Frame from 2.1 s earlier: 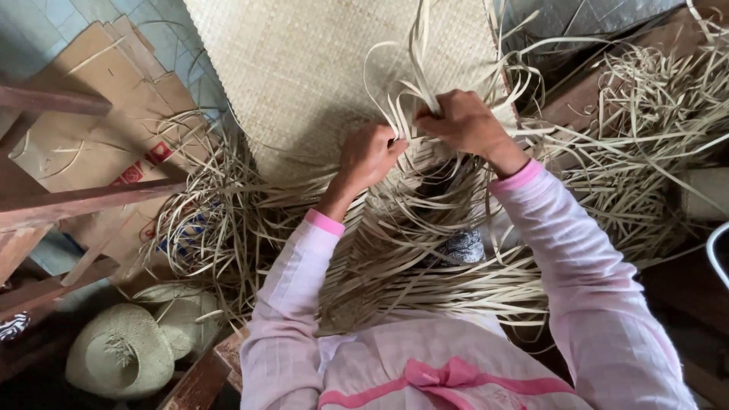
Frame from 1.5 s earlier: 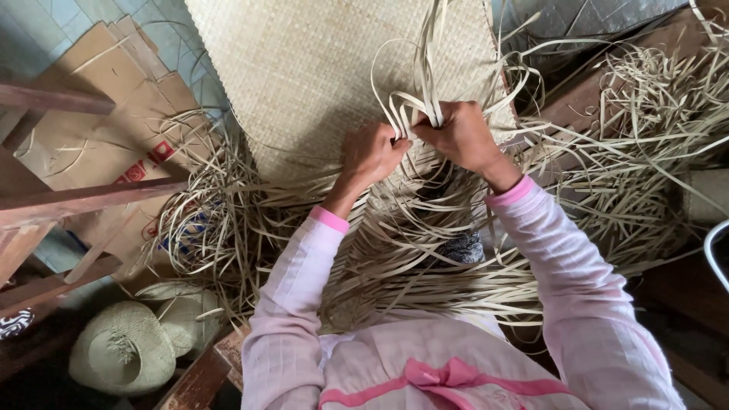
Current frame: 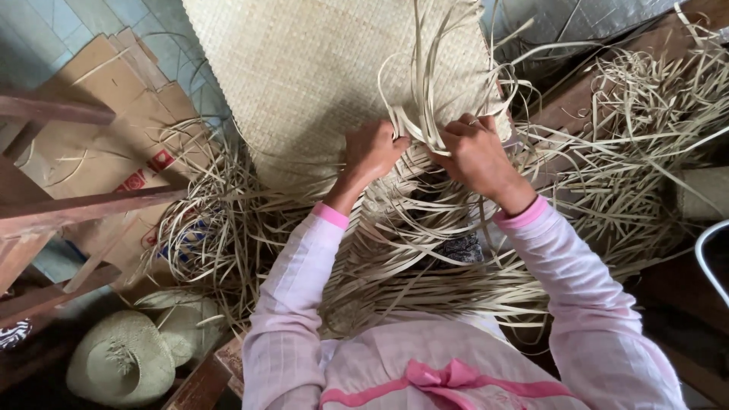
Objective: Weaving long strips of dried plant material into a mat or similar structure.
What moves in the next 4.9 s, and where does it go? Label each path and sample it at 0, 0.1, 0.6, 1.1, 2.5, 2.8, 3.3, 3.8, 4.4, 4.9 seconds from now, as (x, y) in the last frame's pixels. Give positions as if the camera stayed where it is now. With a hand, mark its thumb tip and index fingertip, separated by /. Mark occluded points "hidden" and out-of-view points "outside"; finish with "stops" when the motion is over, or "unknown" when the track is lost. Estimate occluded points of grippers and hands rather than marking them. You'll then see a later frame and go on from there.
left hand: (407, 142)/(392, 150) (407, 142)/(393, 151) (403, 149)/(393, 146) (407, 142)/(398, 148) (405, 141)/(402, 141) (404, 139)/(401, 139) (401, 137)/(401, 133) (396, 135)/(389, 142) (402, 127)/(398, 123) (401, 141)/(399, 136)
right hand: (429, 160)/(446, 150) (429, 161)/(443, 150) (424, 130)/(410, 119) (441, 137)/(437, 129) (408, 136)/(424, 144) (413, 139)/(419, 140) (413, 138)/(405, 119) (413, 138)/(409, 126) (415, 136)/(413, 126) (410, 141)/(413, 133)

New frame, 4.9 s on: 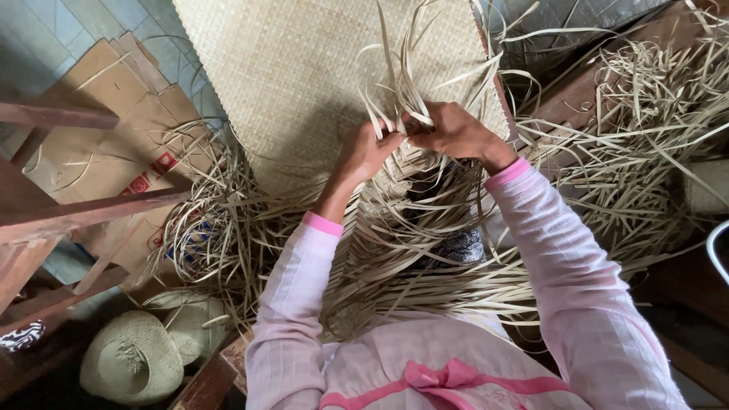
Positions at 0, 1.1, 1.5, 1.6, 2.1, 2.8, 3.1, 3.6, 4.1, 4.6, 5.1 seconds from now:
left hand: (401, 140)/(400, 135) (401, 139)/(393, 146) (409, 135)/(404, 144) (411, 138)/(403, 144) (401, 142)/(394, 153) (411, 142)/(400, 149) (411, 139)/(404, 139) (406, 136)/(402, 131) (397, 136)/(395, 138) (456, 141)/(432, 21) (504, 90)/(489, 103)
right hand: (410, 140)/(413, 132) (409, 154)/(413, 147) (455, 160)/(489, 133) (469, 140)/(513, 100) (395, 185)/(394, 175) (450, 160)/(463, 146) (608, 137)/(627, 113) (461, 159)/(448, 144) outside (686, 110)/(637, 90) (693, 91)/(671, 99)

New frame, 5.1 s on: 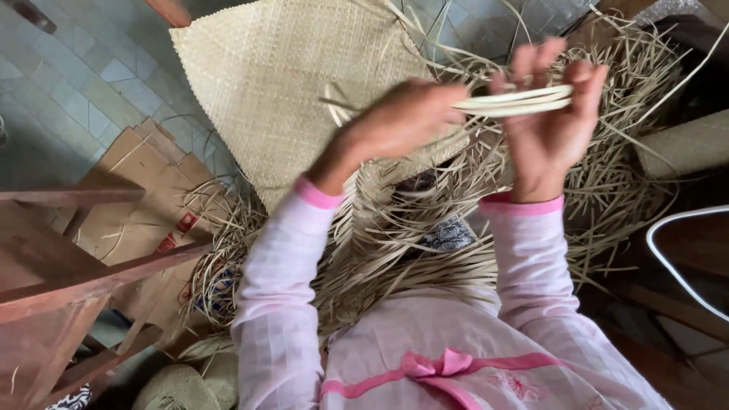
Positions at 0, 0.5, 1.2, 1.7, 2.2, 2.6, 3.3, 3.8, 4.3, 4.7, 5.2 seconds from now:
partly woven straw piece with long loose strips: (371, 216) (376, 212) (379, 210) (378, 212) (378, 211) (378, 207) (373, 214) (375, 206) stops
left hand: (450, 101)/(439, 114) (267, 36)/(270, 18) (398, 112)/(410, 114) (382, 110)/(392, 99) (328, 93)/(334, 95) (153, 40)/(152, 26) (414, 147)/(409, 146) unknown
right hand: (600, 71)/(581, 81) (596, 115)/(572, 113) (558, 108)/(534, 101) (510, 129)/(441, 122) (548, 83)/(510, 91) (625, 117)/(617, 108) (580, 109)/(536, 95) (511, 138)/(510, 138) (418, 173)/(413, 165) (399, 139)/(398, 134) (390, 138)/(386, 134)

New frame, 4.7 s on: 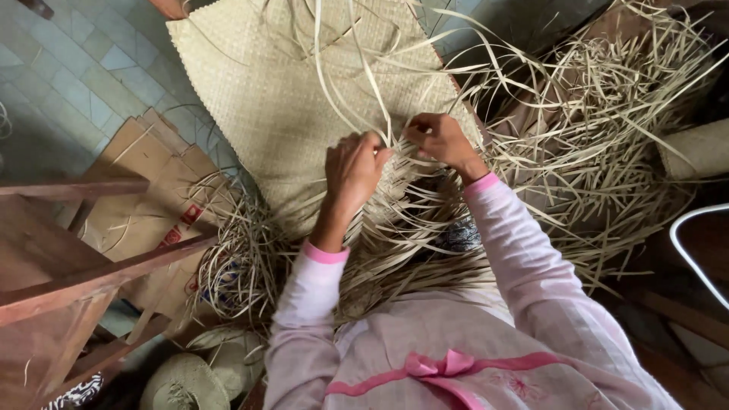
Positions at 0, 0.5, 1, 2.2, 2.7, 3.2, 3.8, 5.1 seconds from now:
left hand: (389, 146)/(372, 148) (380, 158)/(370, 158) (385, 142)/(386, 139) (389, 144)/(383, 142) (382, 144)/(385, 140) (387, 148)/(392, 145) (386, 150)/(383, 150) (381, 143)/(376, 144)
right hand: (405, 137)/(404, 132) (395, 135)/(392, 131) (397, 142)/(391, 133) (405, 142)/(395, 134) (409, 141)/(409, 136) (419, 136)/(415, 132) (397, 134)/(395, 129) (391, 144)/(390, 131)

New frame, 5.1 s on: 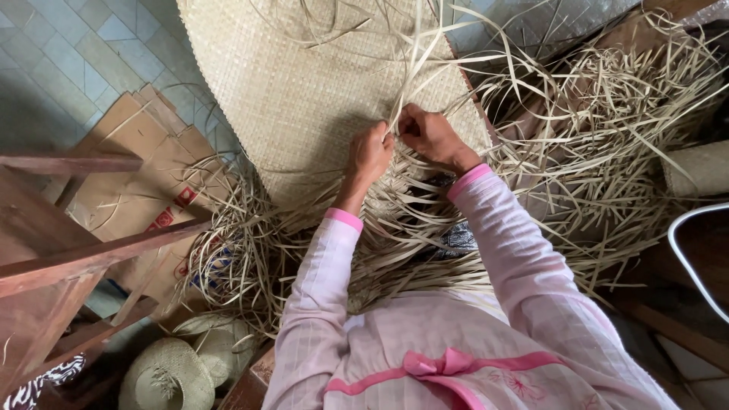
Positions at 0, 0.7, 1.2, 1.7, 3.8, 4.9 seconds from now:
left hand: (391, 138)/(386, 139) (394, 130)/(388, 122) (393, 131)/(386, 124) (393, 139)/(385, 141) (392, 138)/(386, 135) (398, 137)/(392, 136)
right hand: (402, 140)/(401, 126) (404, 138)/(403, 121) (402, 136)/(397, 127) (397, 131)/(393, 128) outside (412, 113)/(419, 103)

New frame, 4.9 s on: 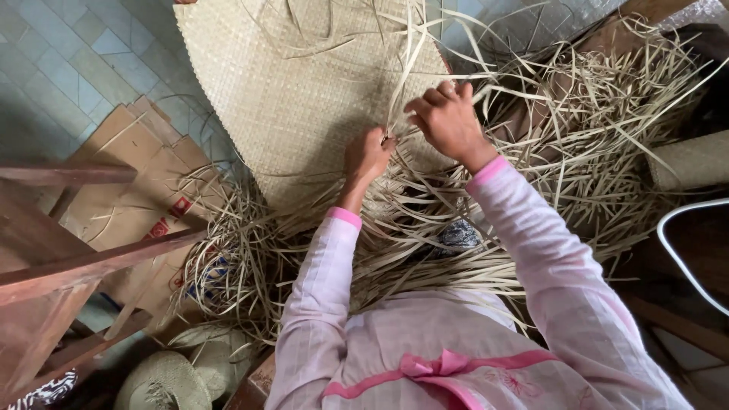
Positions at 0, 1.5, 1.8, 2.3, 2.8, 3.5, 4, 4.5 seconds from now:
left hand: (394, 143)/(388, 142) (402, 135)/(395, 137) (400, 136)/(392, 138) (362, 35)/(362, 41) unknown
right hand: (407, 119)/(414, 108) (398, 147)/(406, 153) (399, 147)/(408, 153) (403, 154)/(405, 157) (413, 155)/(414, 158) (412, 148)/(418, 161) (421, 154)/(436, 158) (555, 45)/(554, 45)

